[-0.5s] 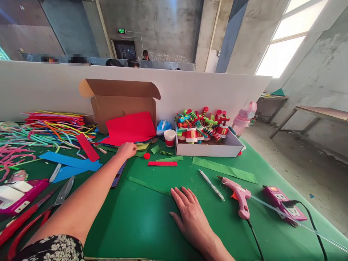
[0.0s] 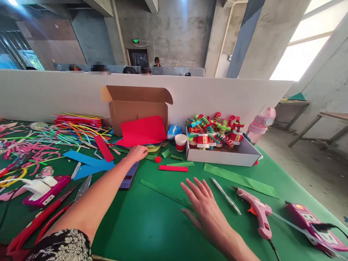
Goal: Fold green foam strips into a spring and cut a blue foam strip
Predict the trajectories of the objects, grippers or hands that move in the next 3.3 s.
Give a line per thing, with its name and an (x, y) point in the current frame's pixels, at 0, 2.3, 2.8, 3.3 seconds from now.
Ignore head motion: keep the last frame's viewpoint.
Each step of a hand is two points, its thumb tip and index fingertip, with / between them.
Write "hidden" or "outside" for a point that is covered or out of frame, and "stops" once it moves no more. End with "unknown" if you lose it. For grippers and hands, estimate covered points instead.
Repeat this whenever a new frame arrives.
yellow sheet: (151, 149) (141, 146) (91, 116) (32, 134)
large blue sheet: hidden hidden (143, 138) (137, 153)
left hand: (146, 153)/(147, 154) (132, 147)/(135, 149) (55, 120)/(54, 122) outside

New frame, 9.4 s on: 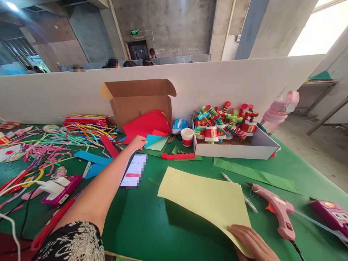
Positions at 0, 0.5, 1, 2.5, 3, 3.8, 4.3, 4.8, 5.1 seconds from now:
green folded spring: (183, 152) (183, 152) (183, 152) (183, 152) (183, 152) (186, 155) (182, 150) (177, 172) (178, 172)
large blue sheet: (153, 140) (157, 153) stops
left hand: (149, 143)/(144, 145) (151, 147)/(147, 151) (167, 201)/(179, 193) (168, 198)/(174, 195) (175, 151)/(180, 150) (177, 156)/(181, 154) (174, 153)/(176, 152) (166, 173)/(169, 174) (166, 174)/(170, 175)

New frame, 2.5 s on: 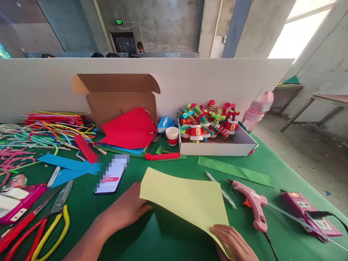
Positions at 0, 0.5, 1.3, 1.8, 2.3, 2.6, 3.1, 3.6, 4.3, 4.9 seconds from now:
yellow sheet: hidden (185, 201) (183, 203) (184, 204) (183, 205) (182, 206) (180, 207) (182, 204) stops
green folded spring: (167, 152) (167, 152) (171, 154) (165, 149) (159, 173) (160, 173) (159, 176) (169, 168) stops
left hand: (148, 201)/(155, 197) (160, 151)/(165, 149) (162, 155)/(166, 154) (157, 153)/(159, 151) (148, 174)/(152, 175) (149, 175)/(153, 176) (151, 175)/(153, 175) (154, 156)/(154, 153) (142, 151)/(145, 137) (131, 142)/(134, 130)

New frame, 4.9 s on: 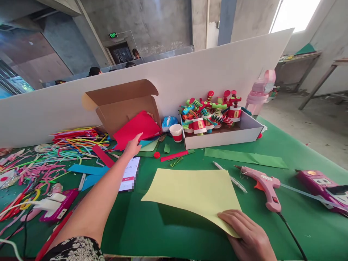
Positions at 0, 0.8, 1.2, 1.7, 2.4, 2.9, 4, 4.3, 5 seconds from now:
left hand: (140, 144)/(141, 133) (138, 140)/(137, 134) (144, 152)/(146, 149) (145, 147)/(146, 149) (141, 145)/(144, 147) (143, 146)/(145, 147) (144, 149)/(147, 150) (145, 149)/(147, 150) (145, 146)/(146, 148)

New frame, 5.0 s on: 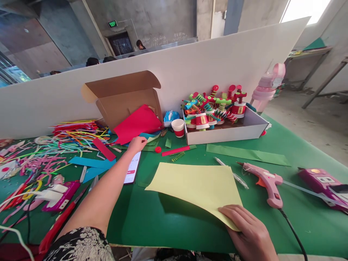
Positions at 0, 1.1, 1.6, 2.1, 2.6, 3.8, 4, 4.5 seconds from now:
yellow sheet: (196, 186) (185, 191) (190, 198) (191, 195) (197, 205) (189, 205) (188, 208) (190, 221)
long thin green strip: hidden (144, 187) (144, 187) (144, 187) (144, 187) hidden hidden (206, 138)
large blue sheet: (147, 136) (141, 146) stops
left hand: (146, 141)/(147, 143) (147, 181)/(157, 172) (157, 217)/(173, 213) (154, 213)/(169, 208) (153, 216)/(161, 212) (119, 192)/(125, 189) (100, 191)/(108, 184) (183, 154)/(185, 150)
right hand: (231, 215)/(219, 213) (233, 228)/(215, 219) (234, 238)/(221, 230) (237, 242)/(230, 238) (250, 246)/(247, 227) outside/(239, 246) outside/(238, 248) (241, 260)/(238, 254)

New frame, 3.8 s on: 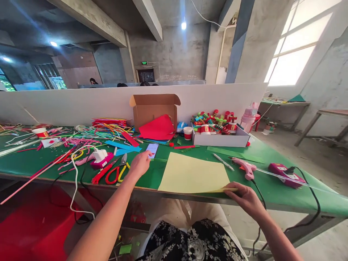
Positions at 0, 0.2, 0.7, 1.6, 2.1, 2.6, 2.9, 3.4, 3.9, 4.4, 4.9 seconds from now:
yellow sheet: (193, 175) (192, 175) (193, 178) (190, 184) (190, 180) (190, 181) (190, 184) (190, 181) (190, 184) (184, 180) (184, 180)
long thin green strip: hidden hidden (207, 138) (212, 152) stops
large blue sheet: (158, 141) (158, 141) (158, 141) (158, 141) (158, 141) (158, 141) (158, 141) (158, 141) (158, 141) (158, 141) (164, 144)
left hand: (147, 159)/(151, 157) (145, 146)/(150, 144) (192, 142)/(193, 141) (164, 193)/(170, 186) (163, 184)/(168, 183) (164, 188)/(169, 184) (164, 191)/(168, 183) (160, 188)/(167, 183) (146, 173)/(162, 169) (154, 133)/(155, 136) (163, 142)/(164, 143)
right hand: (223, 190)/(224, 192) (223, 190)/(223, 192) (224, 191)/(223, 194) (231, 191)/(228, 194) (220, 195)/(213, 183) (220, 191)/(212, 187) (220, 192)/(212, 187) (222, 190)/(213, 187) (217, 159)/(207, 155) (190, 152)/(186, 155) (191, 152)/(186, 155)

